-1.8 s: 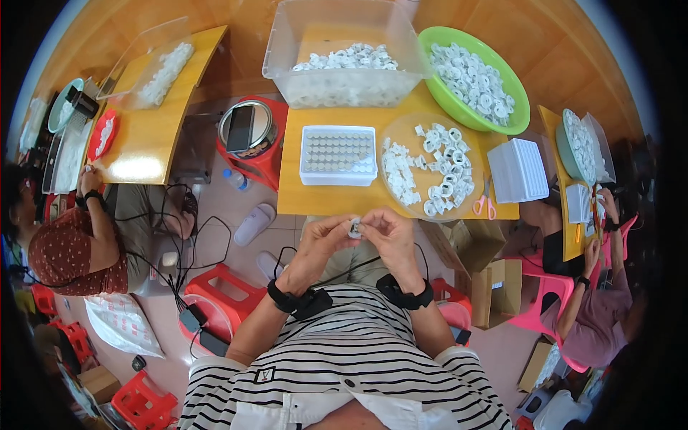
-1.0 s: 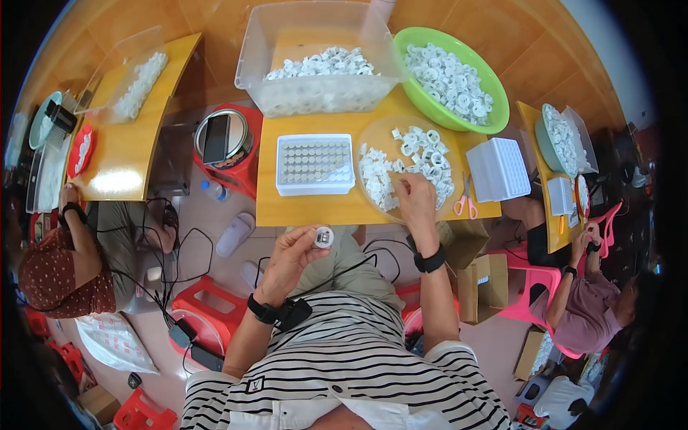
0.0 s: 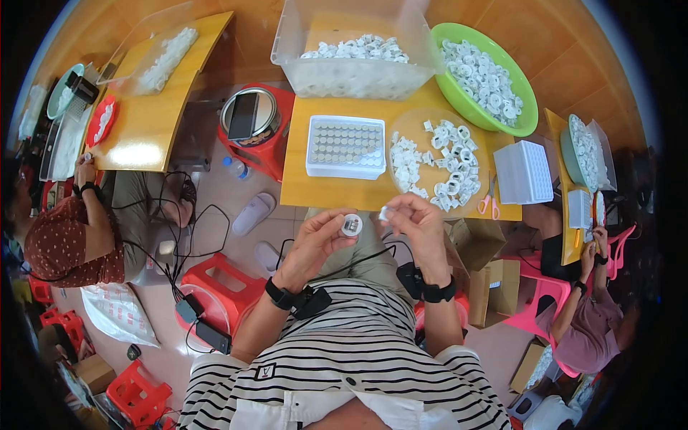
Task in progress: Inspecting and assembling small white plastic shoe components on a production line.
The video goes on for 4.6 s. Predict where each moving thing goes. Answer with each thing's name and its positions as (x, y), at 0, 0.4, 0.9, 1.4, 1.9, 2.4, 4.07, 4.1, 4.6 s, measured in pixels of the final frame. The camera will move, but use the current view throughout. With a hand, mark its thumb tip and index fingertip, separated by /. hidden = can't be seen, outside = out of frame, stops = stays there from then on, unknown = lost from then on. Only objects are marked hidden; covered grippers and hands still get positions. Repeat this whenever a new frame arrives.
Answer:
round white plastic housing: (351, 225) (352, 230) (352, 231) (354, 225) (353, 226) (353, 221) (346, 224) (346, 224) (490, 115)
small white plastic cover: (384, 214) (354, 230) (353, 230) hidden hidden hidden hidden hidden hidden
left hand: (338, 218)/(353, 213) (342, 220)/(355, 216) (347, 222)/(358, 218) (350, 222)/(357, 215) (354, 224)/(357, 217) (346, 222)/(354, 211) (342, 223)/(348, 215) (342, 224)/(348, 216) (344, 246)/(349, 244)
right hand: (392, 213)/(390, 201) (366, 231)/(359, 222) (364, 230)/(359, 223) (364, 227)/(367, 221) (359, 224)/(359, 223) (361, 219)/(361, 213) (355, 227)/(358, 221) (355, 227)/(358, 222) (491, 144)/(489, 138)

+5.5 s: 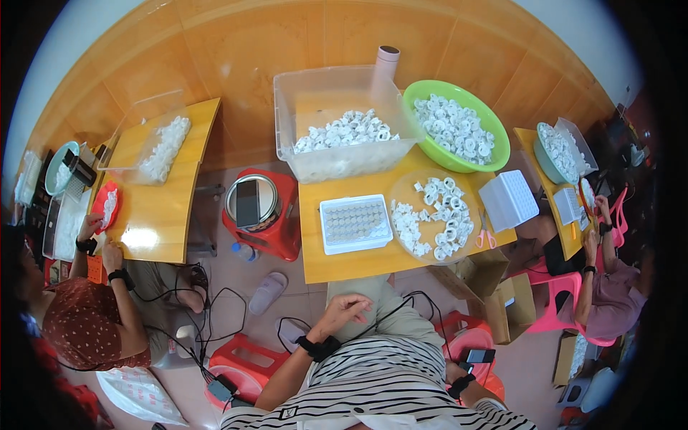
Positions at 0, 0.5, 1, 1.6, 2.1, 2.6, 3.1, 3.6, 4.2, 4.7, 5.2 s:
round white plastic housing: hidden hidden hidden hidden hidden hidden hidden hidden hidden (410, 262) (391, 278)
left hand: (365, 302)/(371, 303) (364, 304)/(370, 305) (364, 304)/(369, 304) (363, 304)/(370, 304) (365, 303)/(371, 304) (361, 303)/(367, 303) (361, 302)/(367, 302) (359, 300)/(364, 302) (359, 299)/(364, 301) (380, 285)/(392, 278) (379, 280)/(391, 266)
right hand: (433, 355)/(425, 358) (426, 358)/(417, 360) (426, 352)/(416, 354) (429, 356)/(419, 358) (431, 352)/(421, 355) (434, 345)/(424, 346) (450, 309)/(445, 311) (425, 222)/(424, 211) (426, 227)/(423, 226) (415, 269)/(414, 239) (411, 284)/(416, 262)

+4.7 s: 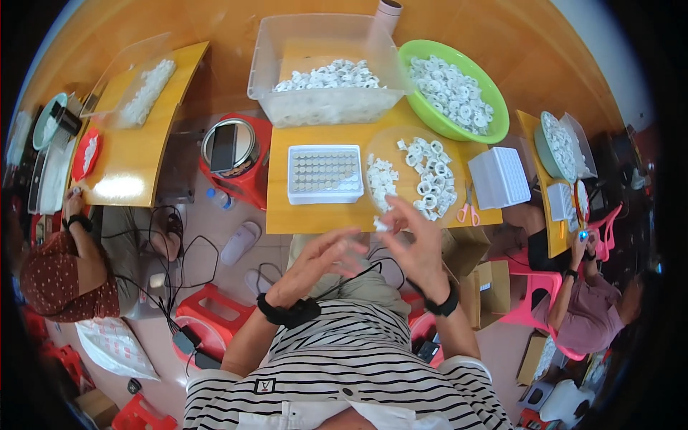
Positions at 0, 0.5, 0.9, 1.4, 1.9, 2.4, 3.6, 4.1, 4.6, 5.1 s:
round white plastic housing: (381, 224) (357, 239) (358, 247) (351, 251) (336, 245) (329, 246) (333, 235) (335, 241) (327, 234) (324, 235)
left hand: (344, 245)/(360, 239) (343, 239)/(359, 226) (349, 249)/(358, 235) (344, 243)/(357, 238) (328, 245)/(341, 232) (322, 248)/(335, 234) (325, 236)/(335, 223) (326, 242)/(337, 229) (315, 234)/(327, 223) (313, 235)/(325, 223)
right hand: (385, 233)/(388, 199) (378, 249)/(385, 225) (365, 248)/(367, 239) (387, 230)/(387, 224) (362, 190)/(363, 185) (352, 176)/(355, 176) (344, 236)/(343, 230) (347, 242)/(346, 237) (366, 186)/(366, 182) (354, 177)/(357, 174)

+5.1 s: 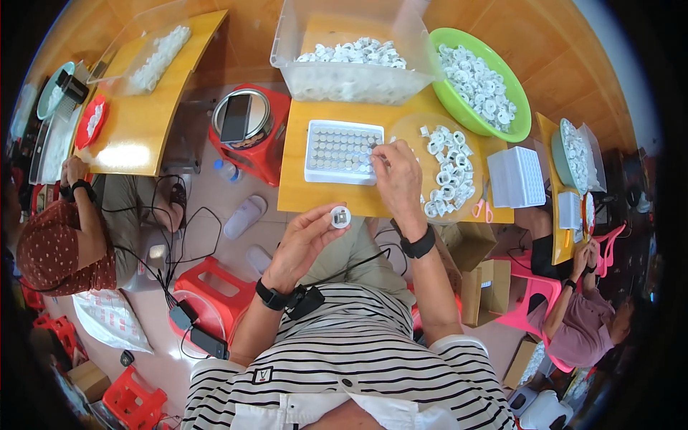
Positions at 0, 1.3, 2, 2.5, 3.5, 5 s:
round white plastic housing: (340, 217) (350, 225) (364, 228) (351, 226) (348, 231) (357, 228)
silver button cell battery: (372, 157) (352, 225) hidden hidden hidden hidden
left hand: (329, 216)/(341, 205) (344, 222)/(355, 214) (355, 228)/(365, 219) (341, 224)/(352, 216) (337, 228)/(348, 221) (345, 223)/(357, 218)
right hand: (376, 160)/(379, 157) (364, 229)/(362, 221) (366, 227)/(370, 224) (426, 203)/(427, 195) (431, 189)/(426, 183) (417, 192)/(414, 186)

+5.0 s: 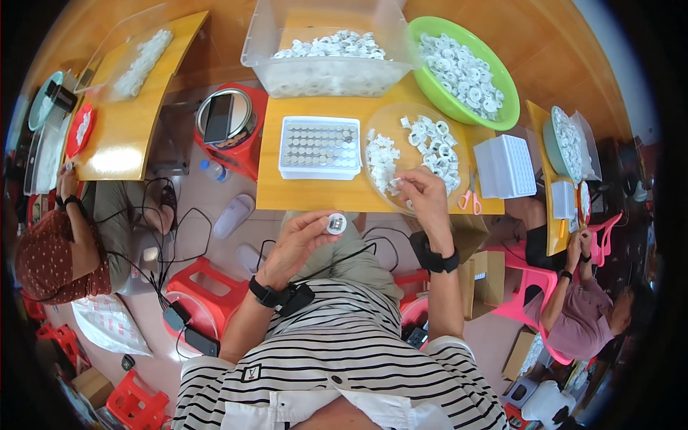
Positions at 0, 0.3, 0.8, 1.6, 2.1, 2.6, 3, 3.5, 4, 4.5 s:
small white plastic cover: (394, 184) (348, 219) (340, 229) (338, 229) hidden hidden hidden hidden hidden hidden
left hand: (324, 219)/(337, 213) (328, 219)/(341, 211) (329, 226)/(339, 214) (332, 225)/(341, 217) (339, 226)/(347, 218) (338, 221)/(342, 213) (338, 221)/(342, 212) (336, 223)/(340, 216) (338, 225)/(340, 218) (339, 229)/(342, 210)
right hand: (399, 185)/(396, 179) (357, 221)/(355, 210) (350, 230)/(345, 220) (348, 231)/(346, 224) (350, 233)/(345, 220) (346, 222)/(348, 219) (346, 223)/(348, 218) (341, 225)/(345, 222) (340, 225)/(345, 222) (352, 217)/(353, 212)

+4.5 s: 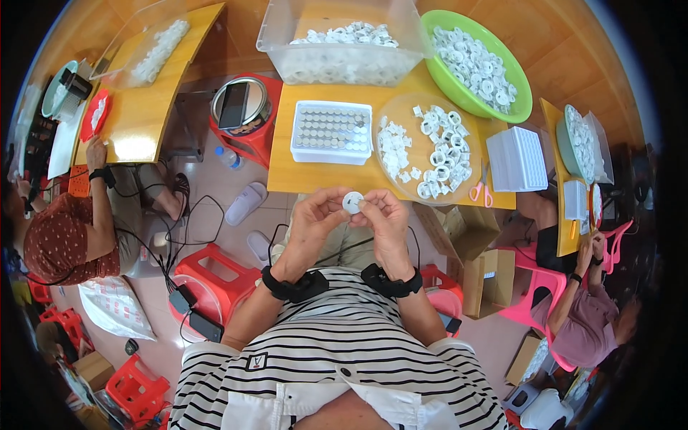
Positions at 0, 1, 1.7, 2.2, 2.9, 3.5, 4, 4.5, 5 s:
round white plastic housing: (353, 202) (349, 206) (351, 202) (348, 206) (344, 205) (342, 205) (342, 206) (359, 205) (418, 179)
left hand: (347, 213)/(351, 195) (341, 216)/(351, 196) (344, 213)/(348, 192) (340, 214)/(349, 197) (338, 210)/(341, 196) (336, 210)/(339, 196) (330, 203)/(338, 195) (354, 205)/(363, 192) (414, 176)/(421, 173)
right hand: (361, 202)/(362, 198) (353, 214)/(356, 196) (354, 207)/(358, 191) (350, 211)/(355, 201) (347, 211)/(352, 201) (348, 210)/(353, 203) (348, 212)/(354, 203) (354, 218)/(368, 202) (410, 190)/(428, 182)

